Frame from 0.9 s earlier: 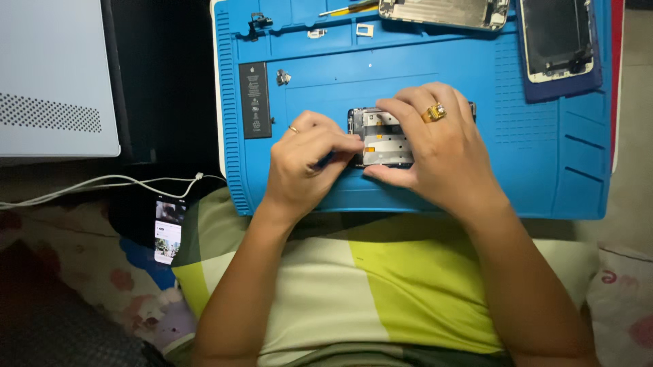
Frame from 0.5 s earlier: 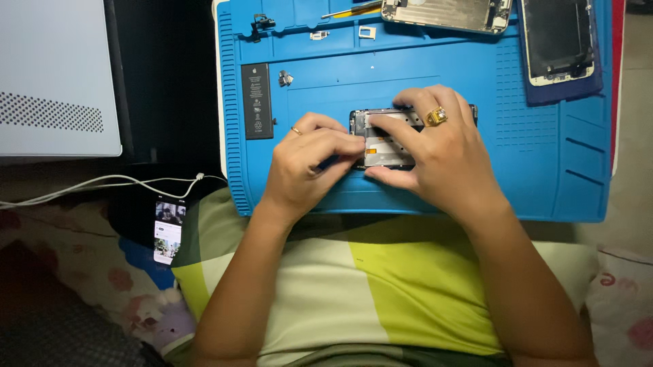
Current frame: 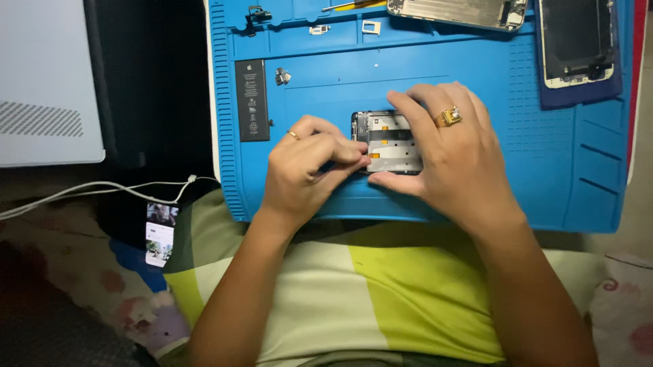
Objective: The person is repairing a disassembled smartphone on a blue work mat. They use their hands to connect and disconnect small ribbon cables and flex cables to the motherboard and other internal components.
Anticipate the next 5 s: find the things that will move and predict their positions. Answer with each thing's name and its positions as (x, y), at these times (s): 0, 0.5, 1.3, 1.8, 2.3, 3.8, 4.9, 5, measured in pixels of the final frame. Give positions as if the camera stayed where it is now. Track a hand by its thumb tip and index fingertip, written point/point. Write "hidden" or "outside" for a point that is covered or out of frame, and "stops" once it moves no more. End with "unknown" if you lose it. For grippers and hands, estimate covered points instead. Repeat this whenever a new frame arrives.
left hand: (368, 157)/(353, 161) (353, 150)/(357, 157) (349, 144)/(363, 141) (353, 147)/(361, 147) (352, 149)/(369, 143) (370, 134)/(370, 126) (371, 140)/(366, 135) (372, 143)/(370, 137)
right hand: (370, 178)/(394, 98) (368, 174)/(399, 95) (374, 178)/(401, 112) (373, 177)/(389, 124) (374, 174)/(396, 123) (394, 137)/(406, 138) (382, 138)/(394, 141) (383, 139)/(393, 143)

